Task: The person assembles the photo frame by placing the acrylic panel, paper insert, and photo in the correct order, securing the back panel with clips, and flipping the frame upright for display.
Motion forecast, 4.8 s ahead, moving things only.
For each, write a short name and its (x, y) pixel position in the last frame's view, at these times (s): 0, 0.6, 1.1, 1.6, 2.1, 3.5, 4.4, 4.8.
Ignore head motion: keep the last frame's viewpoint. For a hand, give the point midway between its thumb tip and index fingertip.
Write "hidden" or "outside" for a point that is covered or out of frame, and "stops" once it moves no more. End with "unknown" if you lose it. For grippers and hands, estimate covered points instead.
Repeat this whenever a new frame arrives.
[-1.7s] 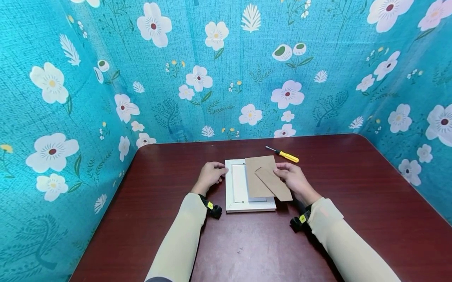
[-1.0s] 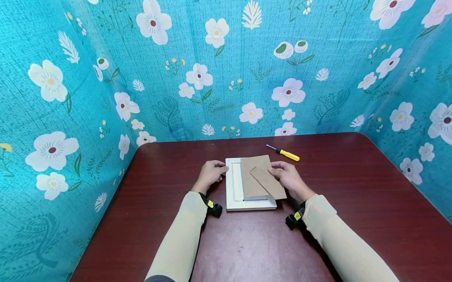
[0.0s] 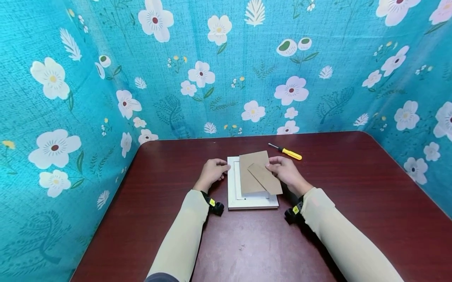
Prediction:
brown cardboard back panel with stand: (256, 173) (252, 174) (251, 175) (249, 176) (250, 178) stops
right hand: (271, 163) (267, 163) (266, 164) (265, 166) (265, 168) (263, 174) (262, 191) (266, 195)

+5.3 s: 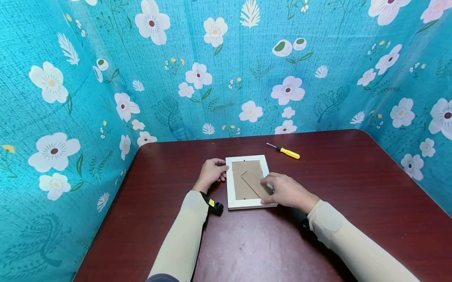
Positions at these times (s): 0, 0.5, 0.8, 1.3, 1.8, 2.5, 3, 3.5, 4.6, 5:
yellow-handled screwdriver: (283, 150) (283, 150) (283, 150) (283, 150) (283, 150) (278, 147) (279, 146) (280, 147) (277, 145) (273, 146)
right hand: (265, 194) (264, 189) (270, 176) (278, 156) (278, 153) (282, 150) (281, 147) (286, 148) (282, 145) (278, 146)

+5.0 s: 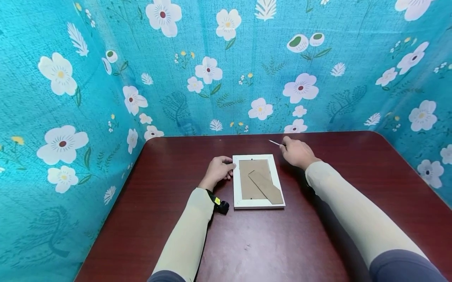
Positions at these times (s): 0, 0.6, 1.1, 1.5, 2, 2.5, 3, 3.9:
yellow-handled screwdriver: (285, 147) (278, 149) (276, 151) (273, 152) (271, 154) (269, 156) stops
right hand: (288, 146) (280, 148) (276, 147) (274, 149) (270, 155) (268, 156) (267, 158) (268, 160)

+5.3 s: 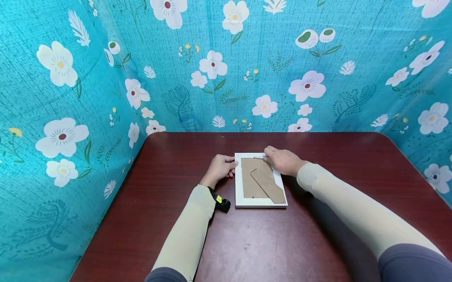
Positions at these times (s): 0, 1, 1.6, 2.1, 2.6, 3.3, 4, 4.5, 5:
yellow-handled screwdriver: (269, 159) (269, 159) (271, 159) (272, 160) (272, 161) (278, 165) (282, 170) (285, 174) (285, 175)
right hand: (271, 160) (271, 160) (272, 159) (273, 160) (273, 159) (278, 165) (281, 170) (285, 173) (286, 174)

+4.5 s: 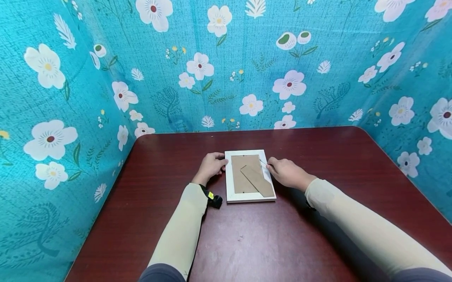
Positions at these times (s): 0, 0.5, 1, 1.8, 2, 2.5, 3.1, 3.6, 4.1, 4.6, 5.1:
right hand: (272, 167) (273, 168) (275, 170) (276, 172) (275, 171) (275, 175) (276, 178) (274, 180) (275, 184) (277, 180) (275, 177)

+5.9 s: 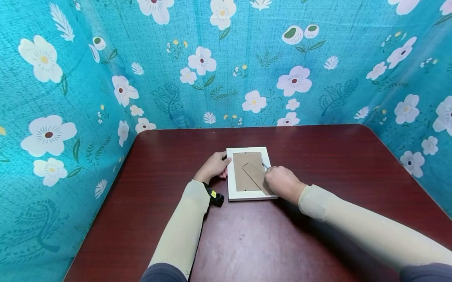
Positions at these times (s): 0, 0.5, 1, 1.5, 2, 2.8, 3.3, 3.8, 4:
yellow-handled screwdriver: (270, 171) (269, 171) (269, 171) (274, 169) (274, 170) (268, 171) (268, 175) (266, 179) (266, 181)

